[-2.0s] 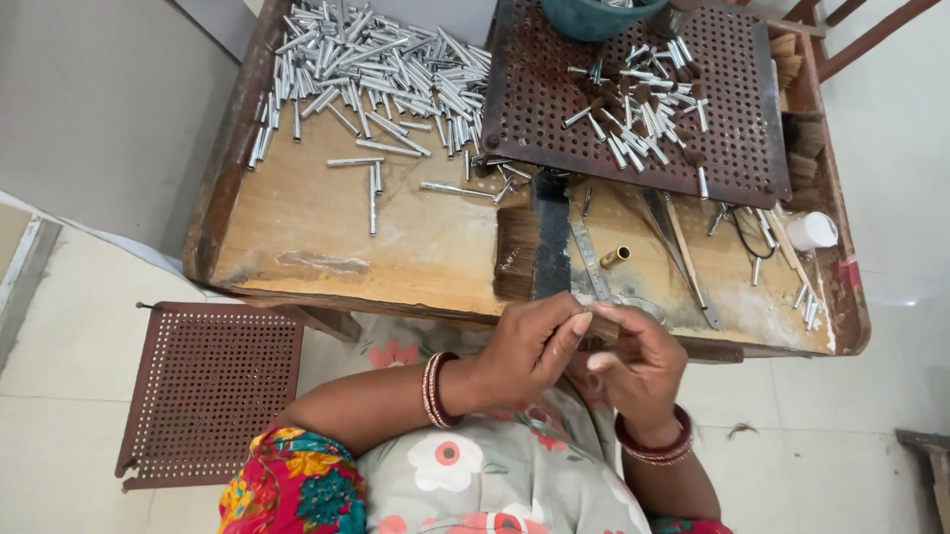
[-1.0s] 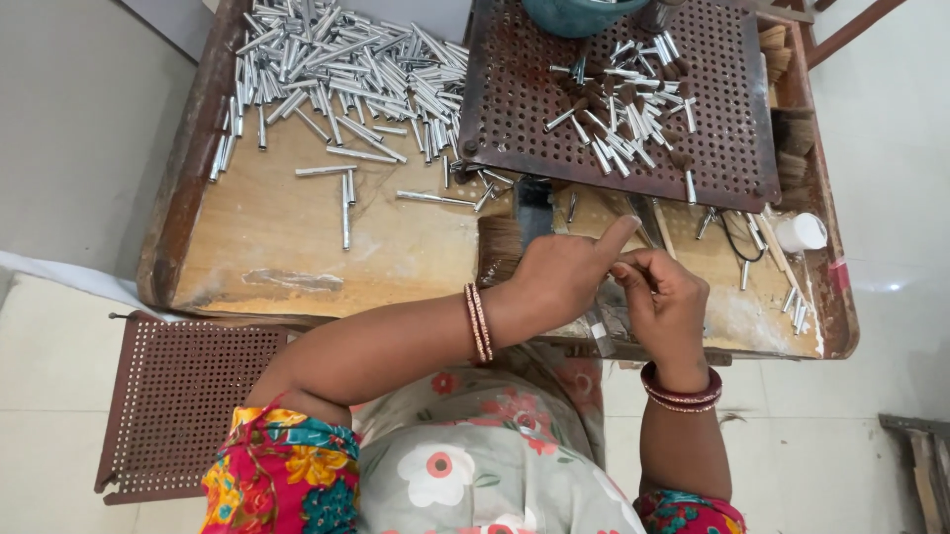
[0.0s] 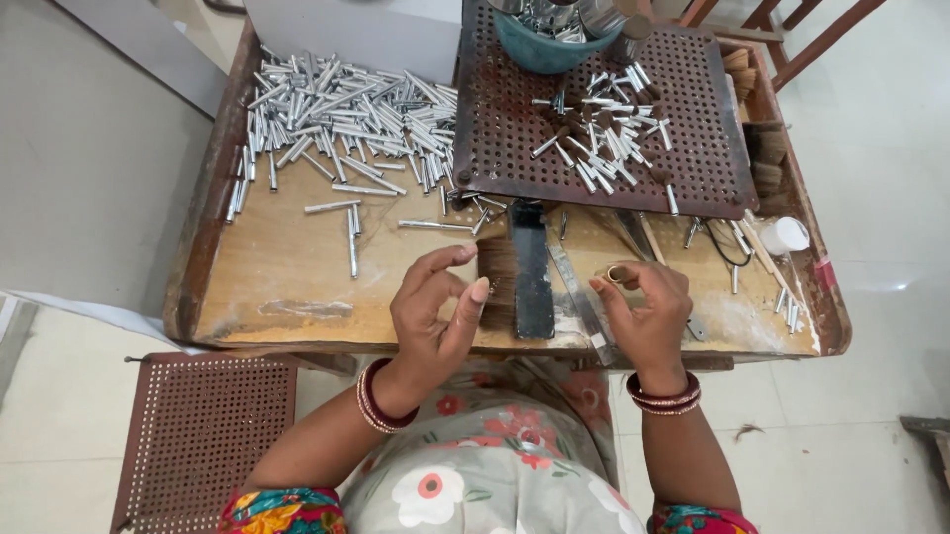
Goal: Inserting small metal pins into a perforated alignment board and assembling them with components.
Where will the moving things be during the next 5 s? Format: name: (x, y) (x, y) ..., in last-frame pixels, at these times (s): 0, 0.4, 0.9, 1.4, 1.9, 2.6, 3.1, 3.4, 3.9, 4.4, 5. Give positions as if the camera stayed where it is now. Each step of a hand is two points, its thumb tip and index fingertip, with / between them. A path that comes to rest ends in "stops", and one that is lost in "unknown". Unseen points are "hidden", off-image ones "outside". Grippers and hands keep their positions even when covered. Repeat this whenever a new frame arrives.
small brass tube: (613, 276) (609, 275) (614, 272) (610, 272) (602, 276) (593, 272) stops
small tuft of brown bristles: hidden hidden hidden hidden (610, 269) (604, 324) (587, 319) (628, 319) (640, 313) (639, 313) (602, 337)
left hand: (482, 286)/(469, 293) (474, 274)/(467, 268) (472, 275)/(464, 270) (473, 278)/(464, 273) (475, 283)/(465, 278) (586, 318)/(581, 325) (581, 315)/(573, 325) (449, 225)/(462, 196) (435, 180)/(450, 179) (423, 189)/(437, 179) (573, 365)/(578, 348)
right hand: (592, 278)/(611, 275) (593, 281)/(610, 272) (593, 277)/(614, 273) (589, 280)/(610, 277) (608, 263)/(612, 263) (626, 325)/(621, 323) (588, 318)/(601, 315) (640, 317)/(644, 312) (652, 314)/(655, 308) (651, 310)/(654, 307) (612, 332)/(613, 324)

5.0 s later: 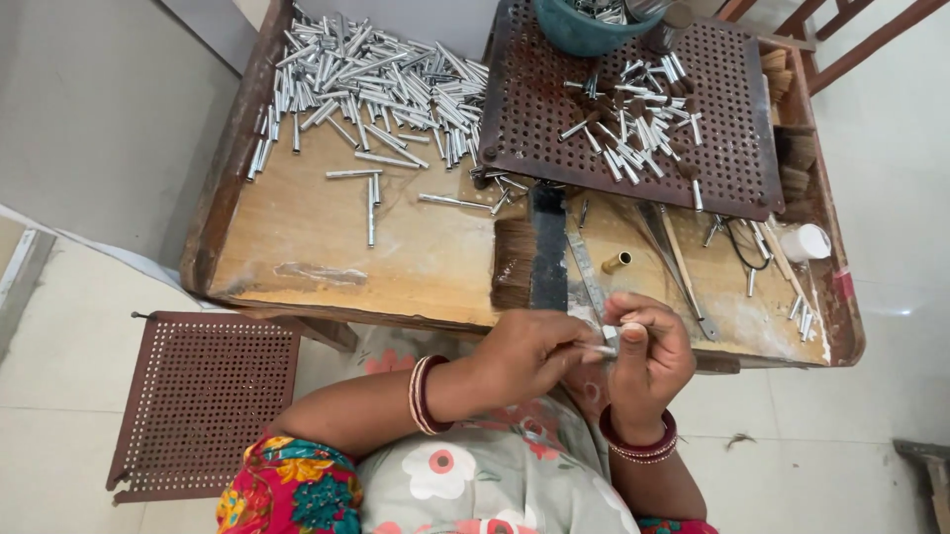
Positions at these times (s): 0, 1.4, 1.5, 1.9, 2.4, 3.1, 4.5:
small tuft of brown bristles: (619, 329) (613, 336) (610, 337) (603, 337) (588, 336) hidden (585, 343)
silver metal ferrule: (597, 350) (586, 333) (587, 335) (580, 336) (575, 322) (513, 249) (568, 319)
thin wooden stick: (680, 263) (680, 263) (680, 263) (680, 263) (680, 263) (614, 326) (662, 251)
left hand: (586, 356)/(593, 339) (571, 335)/(575, 323) (571, 336)/(576, 324) (576, 342)/(579, 332) (573, 336)/(577, 323) (509, 257)/(516, 252) (551, 309)/(560, 298)
right hand: (631, 325)/(630, 318) (630, 352)/(638, 323) (613, 340)/(623, 326) (586, 419)/(615, 311) (588, 351)/(593, 335) (642, 342)/(651, 336) (568, 328)/(578, 314)

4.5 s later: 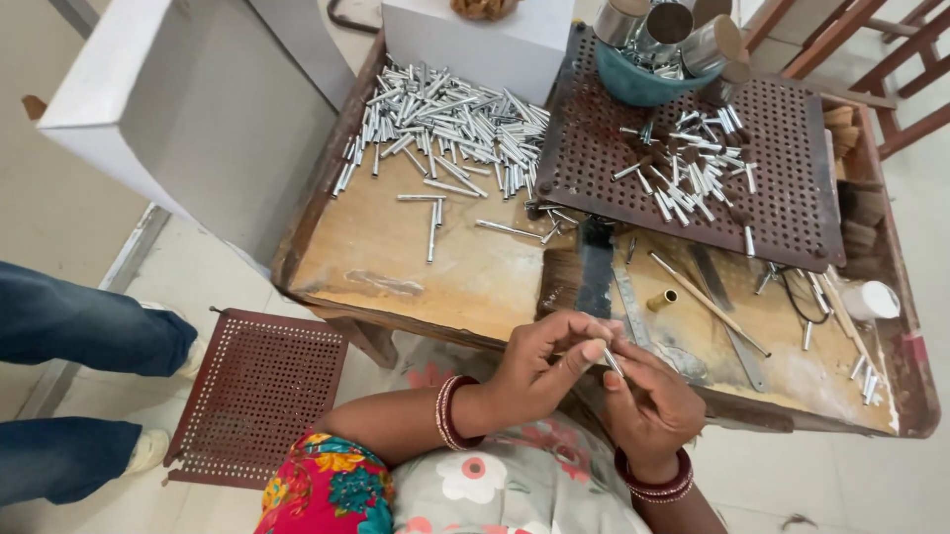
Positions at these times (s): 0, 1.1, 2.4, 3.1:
small tuft of brown bristles: (625, 384) hidden hidden (672, 415)
silver metal ferrule: (610, 359) (610, 363) (617, 371) (665, 402)
left hand: (595, 347)/(604, 338) (608, 372)/(603, 371) (612, 376)/(609, 376) (618, 449)/(627, 413)
right hand: (609, 368)/(620, 355) (579, 438)/(579, 402) (607, 400)/(623, 395) (678, 422)/(679, 410)

